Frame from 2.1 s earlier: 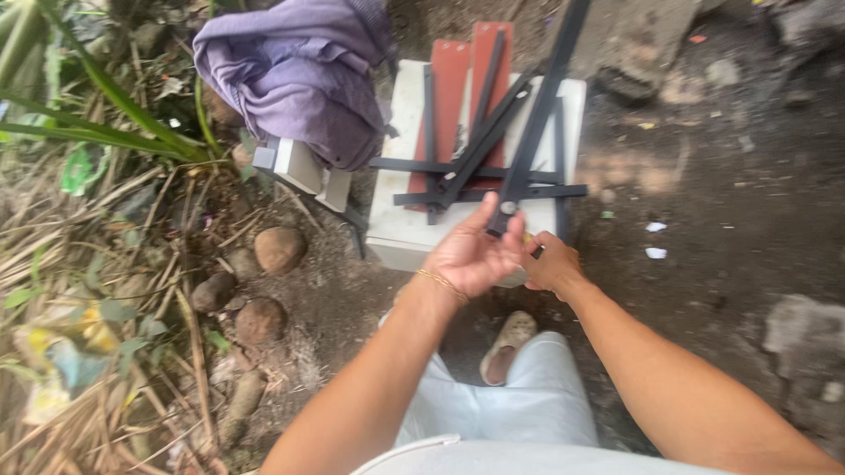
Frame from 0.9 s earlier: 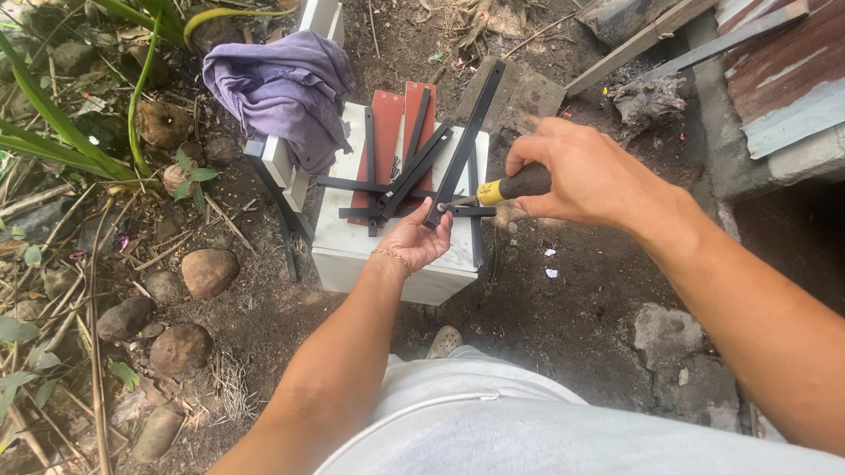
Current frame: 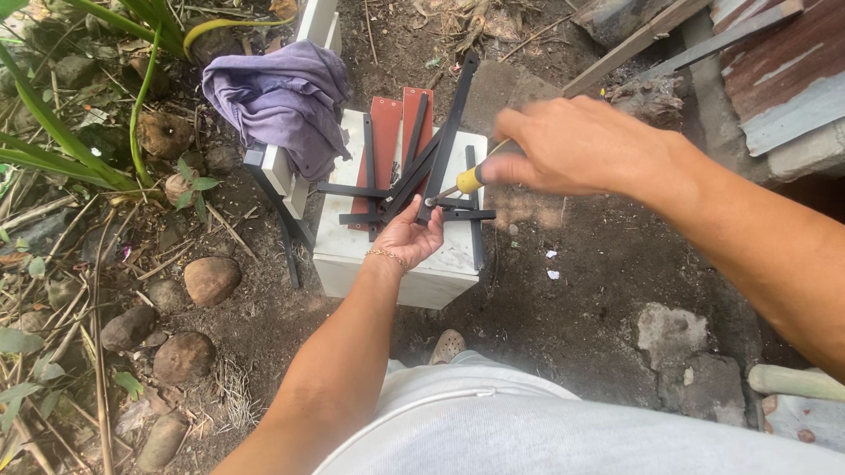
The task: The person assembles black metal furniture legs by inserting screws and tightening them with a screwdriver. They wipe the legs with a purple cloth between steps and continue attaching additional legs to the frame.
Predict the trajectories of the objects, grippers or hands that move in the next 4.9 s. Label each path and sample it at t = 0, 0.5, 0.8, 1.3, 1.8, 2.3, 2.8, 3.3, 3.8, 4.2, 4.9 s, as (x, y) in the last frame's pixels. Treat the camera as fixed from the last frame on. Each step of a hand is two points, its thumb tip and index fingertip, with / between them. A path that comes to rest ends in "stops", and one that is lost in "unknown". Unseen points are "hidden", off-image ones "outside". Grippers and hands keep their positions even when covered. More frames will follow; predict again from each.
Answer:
yellow and black screwdriver: (473, 178) (485, 169) (490, 172) (485, 170) (483, 173) (477, 184) (481, 190) (482, 207) (516, 185) (516, 181) (480, 172)
black metal bar with holes: (449, 135) (464, 142) (463, 141) (469, 144) (461, 142) (469, 148) (459, 142) (470, 158) (470, 163) (480, 177) (485, 161)
left hand: (417, 194)/(437, 209) (427, 200)/(445, 215) (428, 199)/(445, 214) (429, 200)/(447, 214) (425, 198)/(443, 214) (427, 203)/(441, 216) (420, 199)/(439, 215) (422, 204)/(438, 209) (418, 205)/(432, 219) (424, 210)/(438, 223) (413, 199)/(404, 214)
right hand: (498, 171)/(511, 145) (496, 168)/(497, 144) (508, 178)/(489, 137) (498, 136)/(521, 124) (489, 186)/(475, 137) (487, 157)/(514, 158) (495, 197)/(487, 180) (502, 222)/(490, 199) (541, 198)/(536, 182) (487, 189)/(491, 188) (444, 192)/(459, 182)

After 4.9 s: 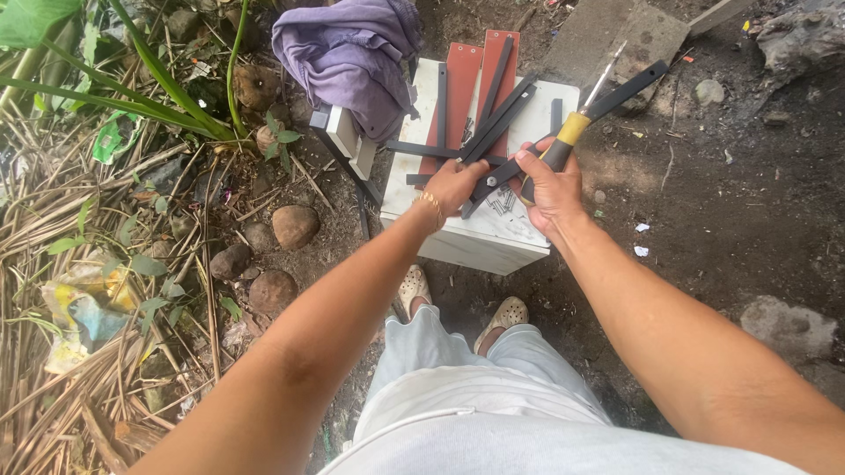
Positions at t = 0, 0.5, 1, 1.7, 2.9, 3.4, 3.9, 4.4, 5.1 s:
yellow and black screwdriver: (568, 135) (587, 127) (644, 35) outside outside outside (720, 18) outside outside
black metal bar with holes: (576, 121) (585, 129) (639, 70) (744, 26) (737, 72) (734, 77) (697, 79) (706, 82) (713, 92)
black metal leg tube: (473, 201) (479, 208) (489, 219) (508, 197) (500, 225) (499, 225) (501, 223) (510, 214) (513, 218)
left hand: (485, 162)/(474, 177) (511, 182)/(497, 158) (527, 113)/(513, 92) outside/(548, 47) (566, 31)/(555, 56) (574, 37)/(557, 50) (570, 41)/(570, 57) (564, 38)/(582, 64) (563, 41)/(582, 72)
right hand: (520, 157)/(540, 146) (534, 145)/(557, 139) (572, 67)/(596, 68) outside (632, 24)/(648, 28) (630, 27)/(646, 31) (722, 14)/(679, 37) (595, 33)/(577, 10) (592, 40)/(572, 20)

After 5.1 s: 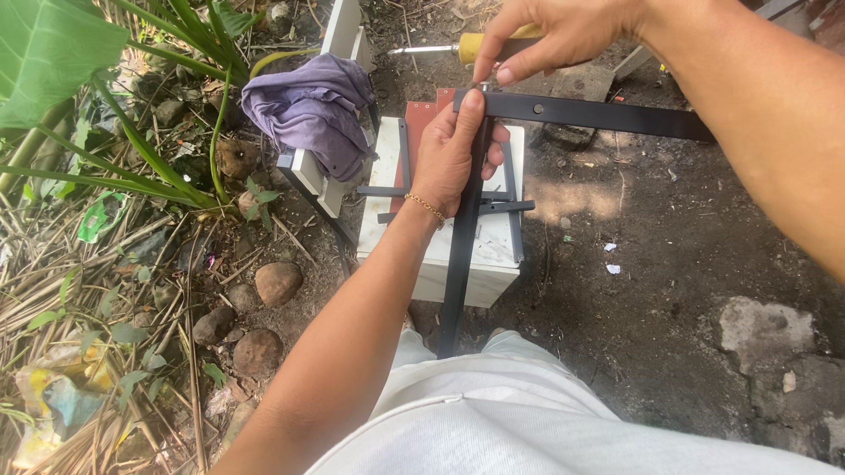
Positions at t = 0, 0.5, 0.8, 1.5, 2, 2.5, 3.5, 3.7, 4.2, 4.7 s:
yellow and black screwdriver: (478, 46) (470, 51) (466, 61) (479, 137) (481, 145) (485, 132) (527, 139) (530, 130) (527, 123) (517, 136)
black metal bar with holes: (591, 115) (599, 129) (616, 151) (594, 211) (603, 221) (609, 221) (577, 173) (571, 168) (556, 160) (535, 174)
black metal leg tube: (463, 235) (468, 241) (470, 247) (472, 277) (471, 279) (473, 280) (450, 257) (438, 242) (435, 197) (436, 217)
left hand: (473, 92)/(495, 112) (475, 98)/(499, 124) (471, 113)/(501, 138) (477, 173)/(500, 190) (480, 175)/(509, 197) (480, 175)/(508, 200) (452, 139)/(471, 155) (465, 134)/(472, 142) (467, 130)/(469, 132) (466, 174)/(451, 142)
right hand: (497, 89)/(483, 77) (499, 100)/(491, 86) (496, 108)/(490, 106) (502, 175)/(504, 164) (500, 175)/(515, 167) (516, 174)/(504, 162) (529, 185)/(552, 173) (538, 177)/(555, 147) (527, 177)/(538, 146) (519, 193)/(528, 166)

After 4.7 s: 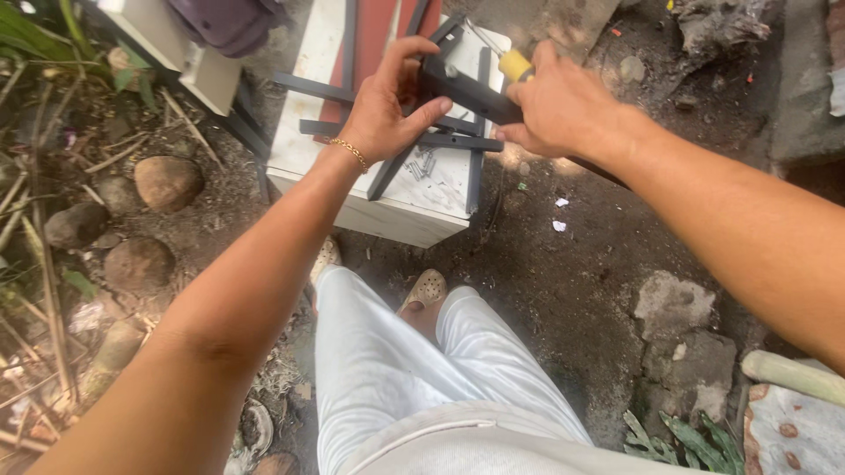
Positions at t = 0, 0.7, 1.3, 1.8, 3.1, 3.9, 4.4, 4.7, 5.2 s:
yellow and black screwdriver: (515, 65) (500, 85) (533, 106) (511, 75) (502, 33) (497, 53) (500, 45) (489, 42) (491, 49)
black metal bar with holes: (528, 121) (494, 128) (532, 130) (542, 121) (552, 125) (549, 126) stops
black metal leg tube: (399, 156) (409, 166) (415, 169) (417, 164) stops
left hand: (446, 105)/(433, 56) (441, 139)/(434, 110) (446, 145)/(434, 119) (442, 138)/(429, 115) stops
right hand: (503, 141)/(519, 108) (496, 152)/(514, 121) (580, 126)/(567, 89) (551, 95)/(526, 54) (530, 32)/(491, 1) (517, 27)/outside (513, 36)/outside (501, 50)/outside (486, 53)/outside

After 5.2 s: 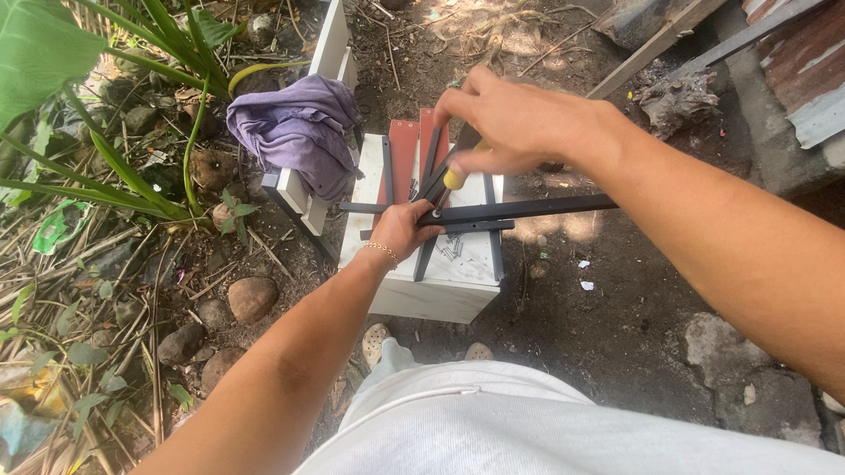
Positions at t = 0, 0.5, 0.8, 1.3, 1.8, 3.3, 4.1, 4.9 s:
yellow and black screwdriver: (457, 169) (454, 171) (456, 170) (460, 166) (457, 181) (520, 252) (539, 306) (549, 295)
black metal bar with holes: (523, 208) (523, 208) (522, 208) (524, 208) (524, 214) (515, 196) (529, 231) (537, 187)
black metal leg tube: (425, 253) (425, 253) (425, 253) (425, 253) (426, 254) hidden (416, 264) (408, 215)
left hand: (442, 232)/(431, 216) (441, 232)/(433, 213) (442, 231)/(431, 214) (442, 230)/(431, 215) (443, 234)/(433, 218) (455, 232)/(460, 245) (456, 266)/(463, 276) (467, 228)/(473, 238)
right hand: (453, 172)/(441, 123) (458, 139)/(482, 125) (463, 139)/(482, 129) (480, 158)/(474, 124) (466, 177)/(471, 155) (562, 281)/(526, 250) (557, 341)/(548, 307) (560, 325)/(569, 296)

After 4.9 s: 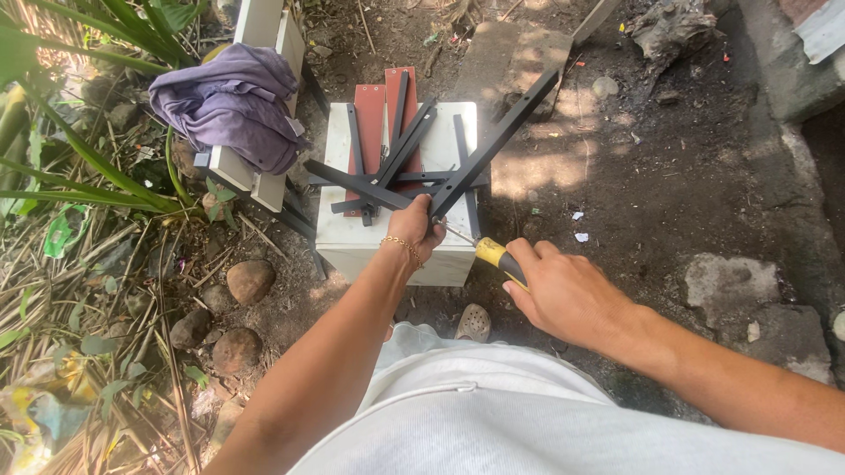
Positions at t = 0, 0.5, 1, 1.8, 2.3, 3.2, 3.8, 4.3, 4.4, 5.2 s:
black metal bar with holes: (494, 142) (524, 135) (492, 128) (503, 135) (487, 134) (503, 138) (512, 130) (518, 140) (519, 144) (531, 125)
black metal leg tube: (363, 189) (380, 161) (371, 190) (372, 177) (369, 195) (369, 166) (377, 160) (382, 163) (382, 160) (388, 149)
left hand: (427, 195)/(434, 204) (440, 185)/(445, 192) (433, 187)/(442, 193) (427, 189)/(435, 196) (424, 191)/(432, 198) (428, 185)/(435, 193) (431, 182)/(439, 192) (436, 189)/(441, 195) (437, 188)/(441, 195) (437, 181)/(440, 187)
right hand: (506, 285)/(515, 254) (511, 284)/(526, 260) (508, 282)/(519, 250) (497, 277)/(508, 269) (518, 271)/(511, 238) (494, 256)/(506, 263) (492, 270)/(504, 252) (490, 272)/(500, 264) (490, 268)/(498, 263) (487, 272)/(498, 254)

